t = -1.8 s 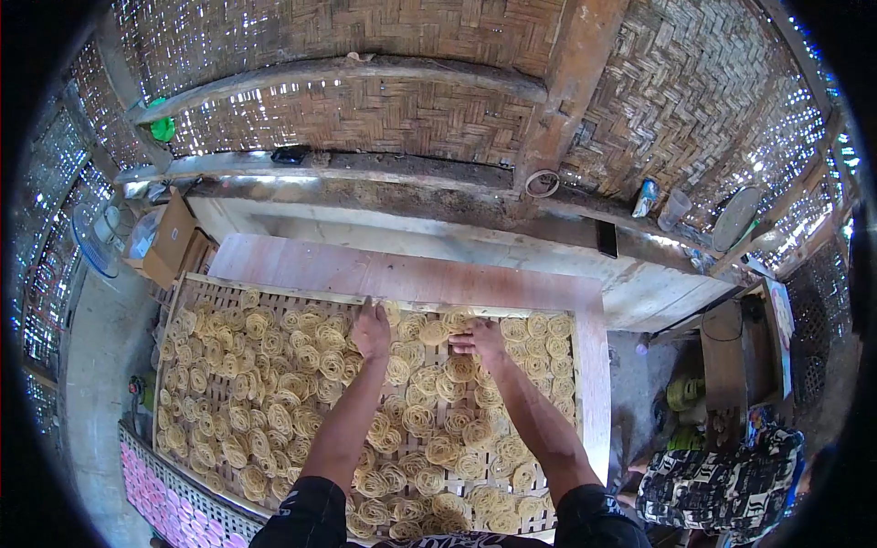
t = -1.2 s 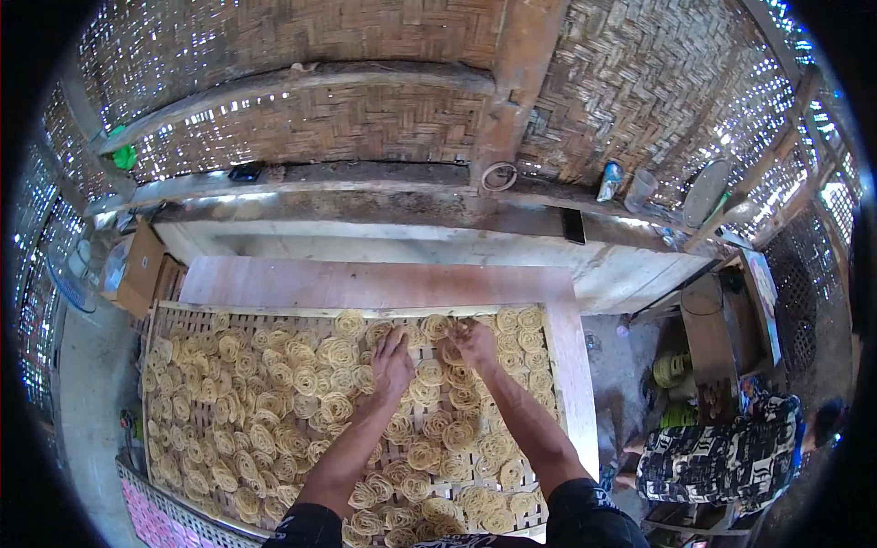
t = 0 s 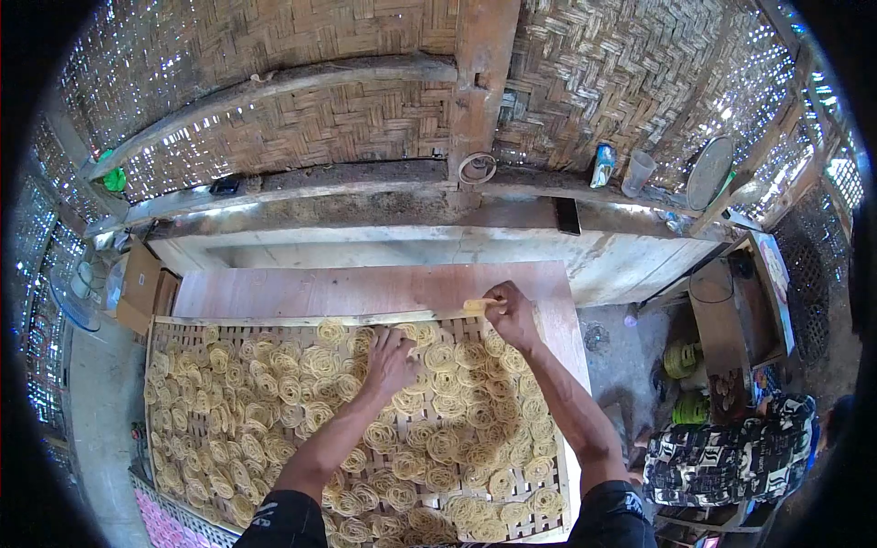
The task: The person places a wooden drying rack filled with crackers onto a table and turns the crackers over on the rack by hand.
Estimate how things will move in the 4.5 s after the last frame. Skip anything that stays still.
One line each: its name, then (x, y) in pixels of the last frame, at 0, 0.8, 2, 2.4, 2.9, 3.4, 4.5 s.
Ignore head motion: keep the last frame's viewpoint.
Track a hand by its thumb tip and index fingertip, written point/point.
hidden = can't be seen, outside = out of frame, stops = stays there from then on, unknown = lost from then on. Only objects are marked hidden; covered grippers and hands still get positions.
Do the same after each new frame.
yellow spiral cracker: (480, 304) (491, 339) stops
yellow spiral cracker: hidden hidden (440, 358) (440, 332) (426, 348) hidden hidden
yellow spiral cracker: hidden hidden (469, 372) (471, 353) (467, 353) (467, 353) hidden
yellow spiral cracker: hidden hidden hidden hidden (445, 391) (438, 362) (432, 365)
left hand: (414, 359)/(414, 343) (449, 354)/(449, 331) (439, 373)/(438, 362) (429, 339)/(429, 333) (448, 399)/(449, 385) (431, 362)/(431, 358) (445, 402)/(448, 387)
right hand: (490, 308)/(489, 299) (512, 350)/(513, 327) (469, 383)/(469, 372) (473, 359)/(477, 353) (468, 405)/(474, 391) (491, 376)/(491, 375) (481, 398)/(500, 373)

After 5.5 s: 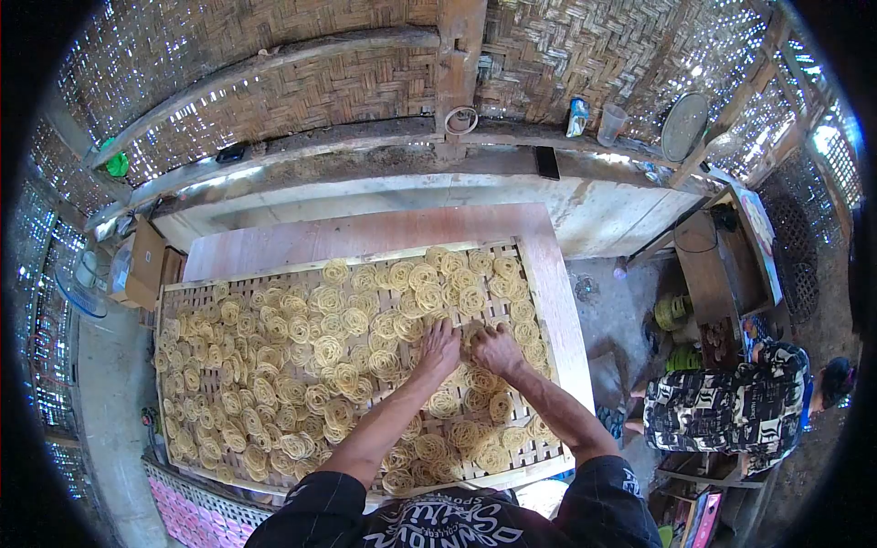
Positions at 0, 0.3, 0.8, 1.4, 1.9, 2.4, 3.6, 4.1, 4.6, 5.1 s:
yellow spiral cracker: (474, 336) (470, 296) (472, 305) (472, 305) (472, 305) hidden hidden hidden hidden hidden
yellow spiral cracker: hidden hidden hidden (480, 358) (479, 339) hidden hidden hidden hidden hidden
left hand: (455, 351)/(455, 331) (454, 348)/(454, 327) (448, 331)/(450, 312) (457, 387)/(461, 376) (448, 344)/(446, 338) (460, 360)/(452, 330) (504, 372)/(501, 349) (503, 352)/(504, 338) (501, 327)/(500, 317) (516, 381)/(510, 359)
right hand: (475, 353)/(479, 340) (488, 311)/(487, 311) (502, 320)/(510, 317) (472, 357)/(490, 350) (490, 331)/(492, 337) (457, 311)/(459, 280) (510, 309)/(516, 299) (514, 298)/(512, 291) (528, 329)/(538, 317) (523, 335)/(532, 322)

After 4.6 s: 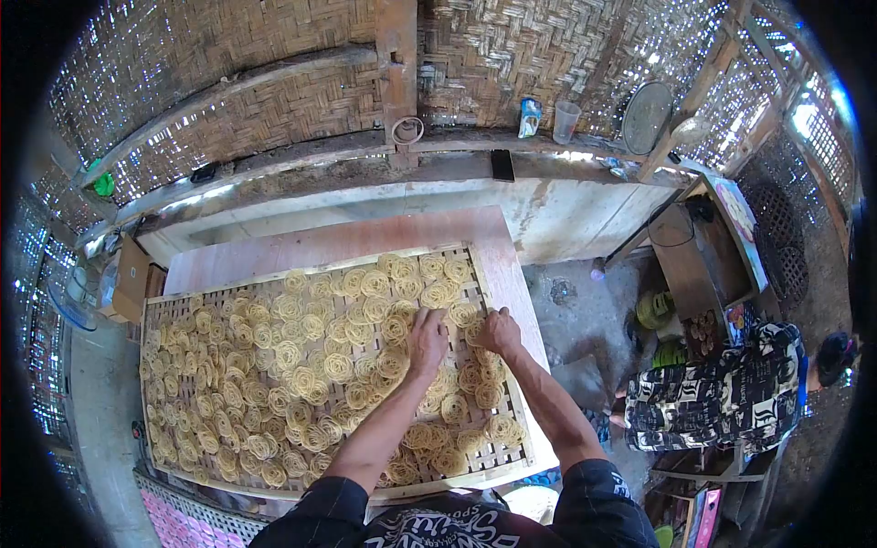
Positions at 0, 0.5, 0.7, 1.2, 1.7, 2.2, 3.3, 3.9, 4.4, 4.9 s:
left hand: (446, 328)/(445, 318) (469, 383)/(461, 361) (468, 375)/(463, 362) (459, 358)/(455, 354) (461, 388)/(457, 377) (440, 365)/(437, 362) (428, 401)/(422, 384) (305, 447)/(285, 433) (237, 404)/(225, 381) (204, 386)/(193, 364)
right hand: (480, 330)/(491, 318) (473, 336)/(483, 323) (475, 332)/(488, 324) (476, 347)/(488, 341) (489, 357)/(497, 354) (473, 357)/(484, 343) (465, 403)/(470, 384) (399, 417)/(403, 389) (325, 424)/(332, 395) (212, 385)/(204, 361)

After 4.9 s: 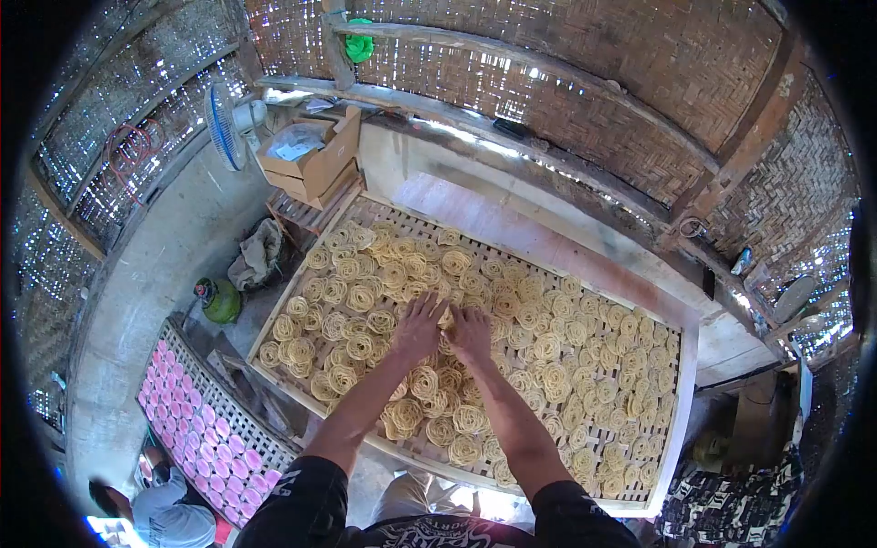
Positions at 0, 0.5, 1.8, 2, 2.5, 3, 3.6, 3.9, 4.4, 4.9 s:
left hand: (439, 330)/(442, 301) (463, 366)/(468, 340) (552, 398)/(557, 375) (550, 382)/(551, 377) (495, 336)/(493, 331) (437, 401)/(432, 376) (386, 352)/(395, 332) (391, 344)/(394, 331) (308, 355)/(294, 332) (339, 419)/(331, 396)
right hand: (445, 333)/(454, 305) (563, 372)/(566, 363) (628, 404)/(642, 393) (631, 413)/(636, 404) (656, 392)/(660, 384) (514, 450)/(525, 435) (469, 475)/(475, 469) (463, 474)/(468, 467) (436, 459)/(442, 449) (380, 436)/(387, 410)

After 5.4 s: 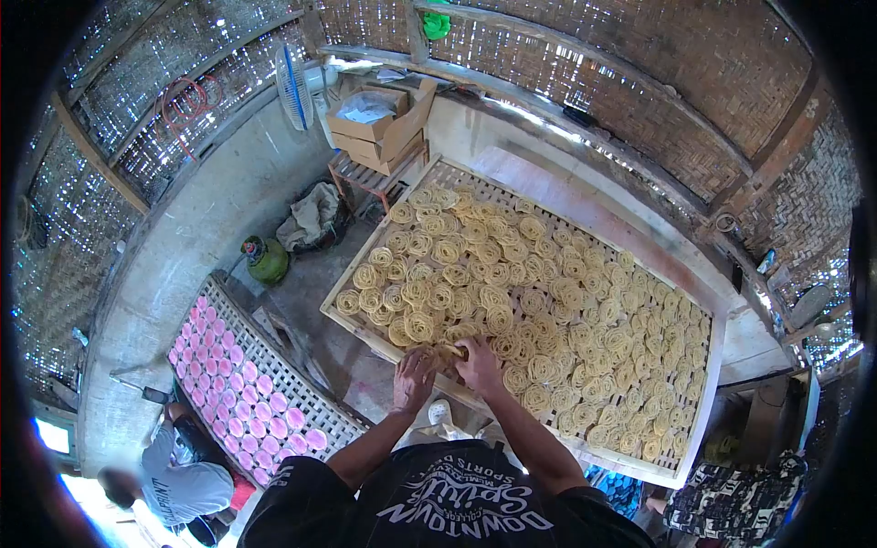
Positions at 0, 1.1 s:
left hand: (432, 372)/(430, 356) (424, 401)/(423, 388)
right hand: (455, 360)/(460, 340) (523, 300)/(534, 283)

